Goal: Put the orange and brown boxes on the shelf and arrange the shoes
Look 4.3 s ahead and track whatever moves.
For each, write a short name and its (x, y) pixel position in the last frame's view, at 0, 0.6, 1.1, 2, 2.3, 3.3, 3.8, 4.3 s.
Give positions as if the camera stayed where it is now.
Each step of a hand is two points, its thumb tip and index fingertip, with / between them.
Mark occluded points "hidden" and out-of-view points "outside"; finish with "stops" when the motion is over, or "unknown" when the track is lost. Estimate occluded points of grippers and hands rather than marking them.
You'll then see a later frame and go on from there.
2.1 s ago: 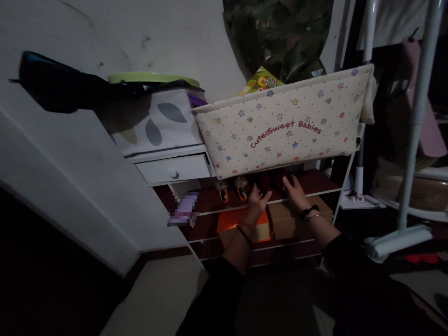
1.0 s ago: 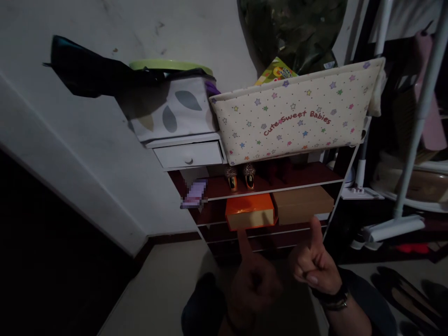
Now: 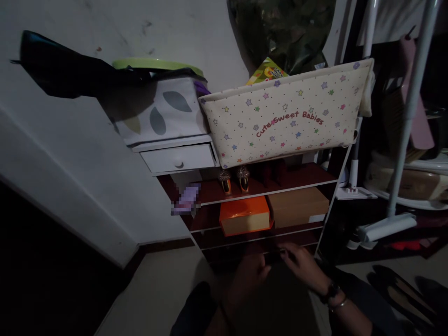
brown cardboard shoe box: (298, 207) (298, 207) (298, 207) (298, 207) (298, 207) hidden (324, 243) (299, 215)
glittery gold high heel: (225, 181) (225, 181) (225, 181) (224, 178) (241, 174) stops
dark red shoe: (279, 173) (286, 175) (285, 175) (310, 169) stops
left hand: (267, 269)/(263, 272) (205, 240)/(205, 254) (202, 241)/(197, 251) (206, 242)/(200, 252) (207, 243)/(202, 245) (213, 240)/(213, 240) (210, 243)/(209, 244) (206, 250)/(206, 248)
right hand: (283, 259)/(276, 251) (290, 175)/(290, 160) (283, 177)/(278, 163) (232, 196)/(214, 191) (247, 206)/(231, 195) unknown

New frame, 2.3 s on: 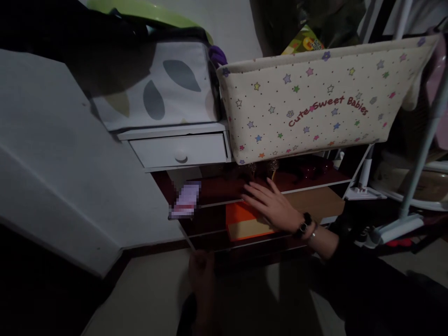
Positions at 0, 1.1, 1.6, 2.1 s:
brown cardboard shoe box: (316, 204) hidden (347, 248) (314, 217)
left hand: (212, 250)/(205, 253) (218, 246)/(217, 246) (214, 250)/(214, 250) (210, 258)/(210, 255)

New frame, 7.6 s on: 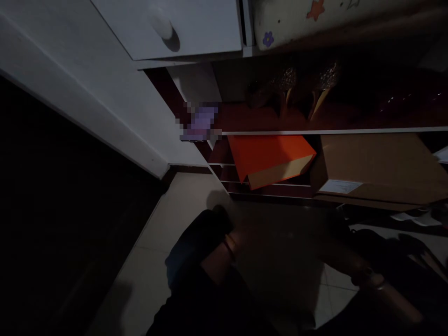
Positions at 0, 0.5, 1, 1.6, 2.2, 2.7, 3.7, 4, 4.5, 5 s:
right hand: (309, 247)/(308, 237) (308, 246)/(307, 237) (290, 233)/(302, 241) (410, 206)/(357, 237) (416, 203)/(365, 236) (423, 201)/(371, 235) (441, 222)/(376, 246) (447, 219)/(385, 247) outside/(390, 250) (336, 200)/(348, 174)

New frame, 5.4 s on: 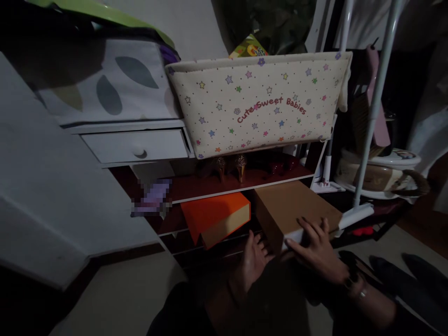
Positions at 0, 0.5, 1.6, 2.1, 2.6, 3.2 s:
brown cardboard shoe box: (294, 215) (356, 249) (288, 213) (283, 208) (286, 206) (285, 204)
left hand: (251, 228)/(266, 230) (271, 233)/(280, 231) (261, 230)/(261, 218) unknown
right hand: (299, 246)/(285, 240) (375, 300)/(379, 260) (304, 241)/(306, 236) (300, 229)/(302, 228) (302, 224)/(316, 216) (306, 210)/(311, 201)

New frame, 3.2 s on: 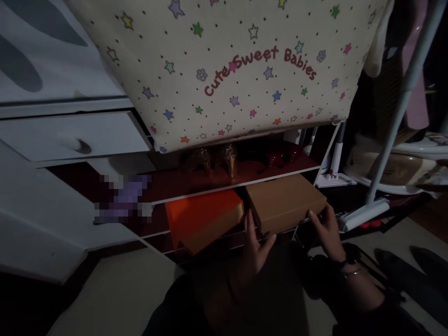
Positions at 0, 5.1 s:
orange shoe box: (205, 219) (202, 260)
brown cardboard shoe box: (285, 203) (272, 207)
left hand: (274, 235)/(252, 210) (162, 295)/(169, 258)

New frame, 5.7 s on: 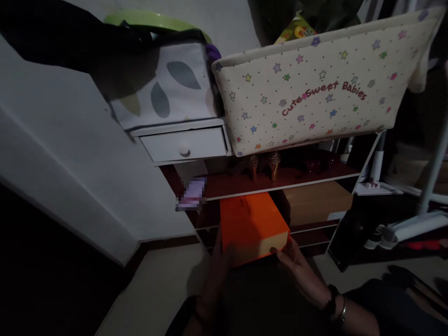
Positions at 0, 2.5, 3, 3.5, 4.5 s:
orange shoe box: (252, 227) (252, 210) (252, 211) (253, 210) (255, 211)
brown cardboard shoe box: (316, 203) (306, 203) (305, 203) (309, 203) (303, 202)
glittery gold high heel: (251, 165) (251, 165) (251, 165) (251, 165) (243, 170)
left hand: (229, 238)/(224, 223) (232, 209)/(234, 217) (232, 210)/(233, 221) (229, 217)/(225, 213) (250, 160)/(244, 157)
right hand: (278, 249)/(280, 234) (330, 192)/(324, 191) (331, 193)/(324, 194) (343, 195)/(336, 190) (266, 160)/(270, 161)

